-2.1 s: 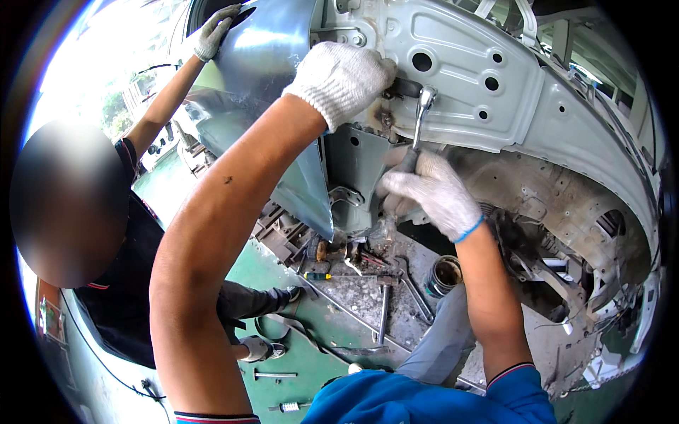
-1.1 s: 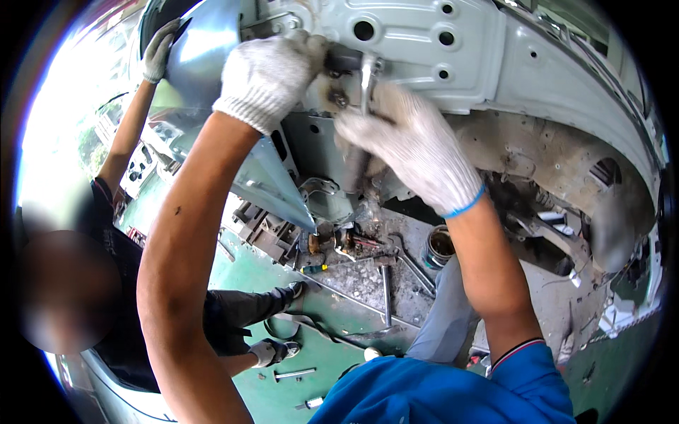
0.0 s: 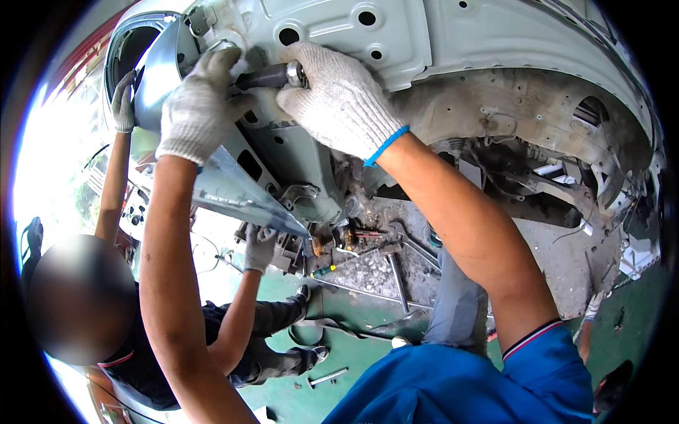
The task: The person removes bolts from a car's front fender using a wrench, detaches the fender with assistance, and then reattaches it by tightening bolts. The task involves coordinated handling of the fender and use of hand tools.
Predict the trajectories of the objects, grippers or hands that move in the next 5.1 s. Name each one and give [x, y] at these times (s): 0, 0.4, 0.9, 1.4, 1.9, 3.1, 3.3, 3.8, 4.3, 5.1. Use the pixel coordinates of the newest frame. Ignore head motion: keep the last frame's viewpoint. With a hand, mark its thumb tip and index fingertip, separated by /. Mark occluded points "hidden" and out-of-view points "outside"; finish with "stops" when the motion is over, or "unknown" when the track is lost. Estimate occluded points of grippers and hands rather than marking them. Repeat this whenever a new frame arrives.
ratchet wrench with socket extension: [278, 75] [255, 77] [267, 64] [285, 87] [394, 201] [453, 243] [420, 250] [294, 56] [255, 23] [209, 71]
silver-blue car door panel: [210, 175] [196, 164] [194, 160] [188, 161] [189, 152] hidden hidden [164, 76] stops
left hand: [235, 88]/[229, 58] [206, 97]/[210, 75] [201, 79]/[198, 76] [210, 77]/[208, 71] [194, 83]/[195, 76] [412, 287]/[405, 284] [412, 265]/[418, 257] [243, 57]/[276, 49] [220, 32]/[237, 27] [221, 32]/[228, 18]
right hand: [274, 91]/[287, 61] [252, 77]/[271, 65] [258, 67]/[272, 62] [305, 91]/[305, 73] [401, 209]/[400, 191] [454, 251]/[458, 240] [444, 246]/[445, 240] [320, 66]/[330, 52] [261, 21]/[278, 11] [240, 19]/[251, 12]

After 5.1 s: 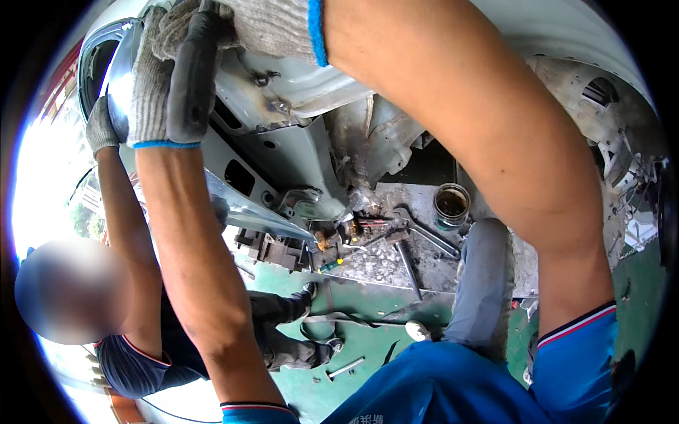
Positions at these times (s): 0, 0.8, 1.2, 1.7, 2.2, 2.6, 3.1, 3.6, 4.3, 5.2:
ratchet wrench with socket extension: [197, 58] [296, 12] [291, 30] [207, 40] [238, 45] [255, 38] [332, 7] [329, 11] [335, 16] [329, 46]
silver-blue car door panel: [214, 191] [214, 191] [214, 191] [205, 163] [189, 177] [208, 158] [210, 155] [207, 159] [204, 167] [196, 184]
left hand: [208, 9]/outside [352, 20]/[329, 28] outside outside outside [216, 1]/outside [214, 1]/outside [215, 5]/outside outside [222, 1]/outside
right hand: outside outside outside outside outside/[244, 2] outside outside outside outside outside

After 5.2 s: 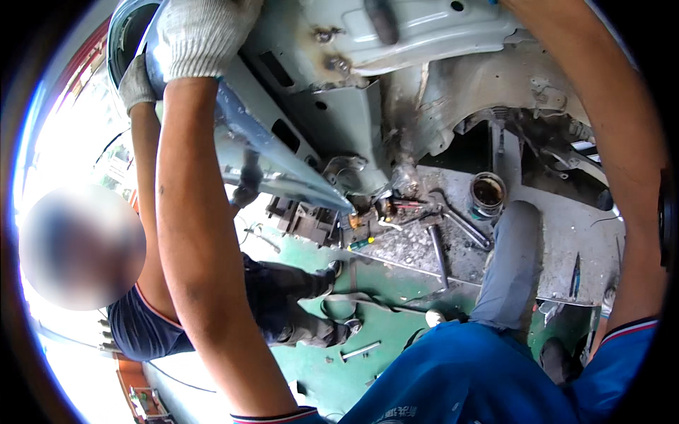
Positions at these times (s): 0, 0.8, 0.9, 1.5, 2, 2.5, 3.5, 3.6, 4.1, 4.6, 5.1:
ratchet wrench with socket extension: [380, 17] [382, 6] outside [384, 1] outside outside [357, 9] [313, 9] outside [333, 3] outside
silver-blue car door panel: [233, 143] [245, 131] [232, 139] [240, 142] [243, 128] [239, 132] [227, 113] stops

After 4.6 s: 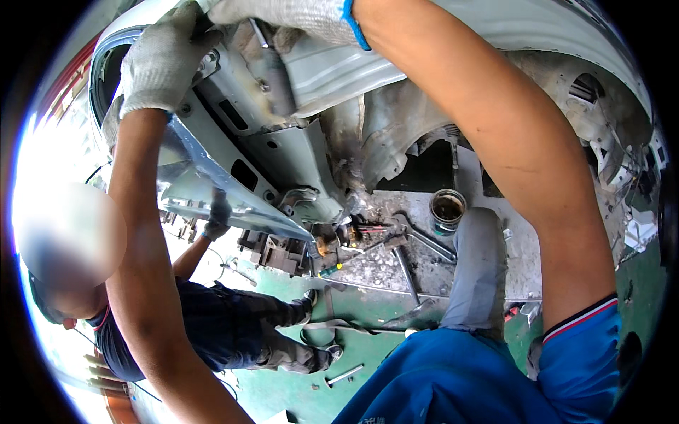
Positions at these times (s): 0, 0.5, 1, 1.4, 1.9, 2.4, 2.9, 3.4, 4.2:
ratchet wrench with socket extension: [268, 55] [299, 47] [240, 68] [244, 65] [222, 54] [216, 58] [236, 58] [297, 46] [278, 53]
left hand: [207, 32]/[201, 16] [217, 30]/[217, 9] [197, 45]/[193, 27] [194, 41]/[192, 22] [199, 38]/[198, 22] [195, 42]/[187, 26] [206, 38]/[202, 15] [214, 34]/[201, 23] [218, 28]/[211, 16]
right hand: [218, 14]/[220, 28] [239, 7]/[224, 2] [201, 26]/[191, 28] [208, 11]/[204, 25] [211, 4]/[207, 19] [205, 8]/[204, 15] [221, 5]/[217, 15] [248, 14]/[239, 15] [230, 9]/[221, 15]

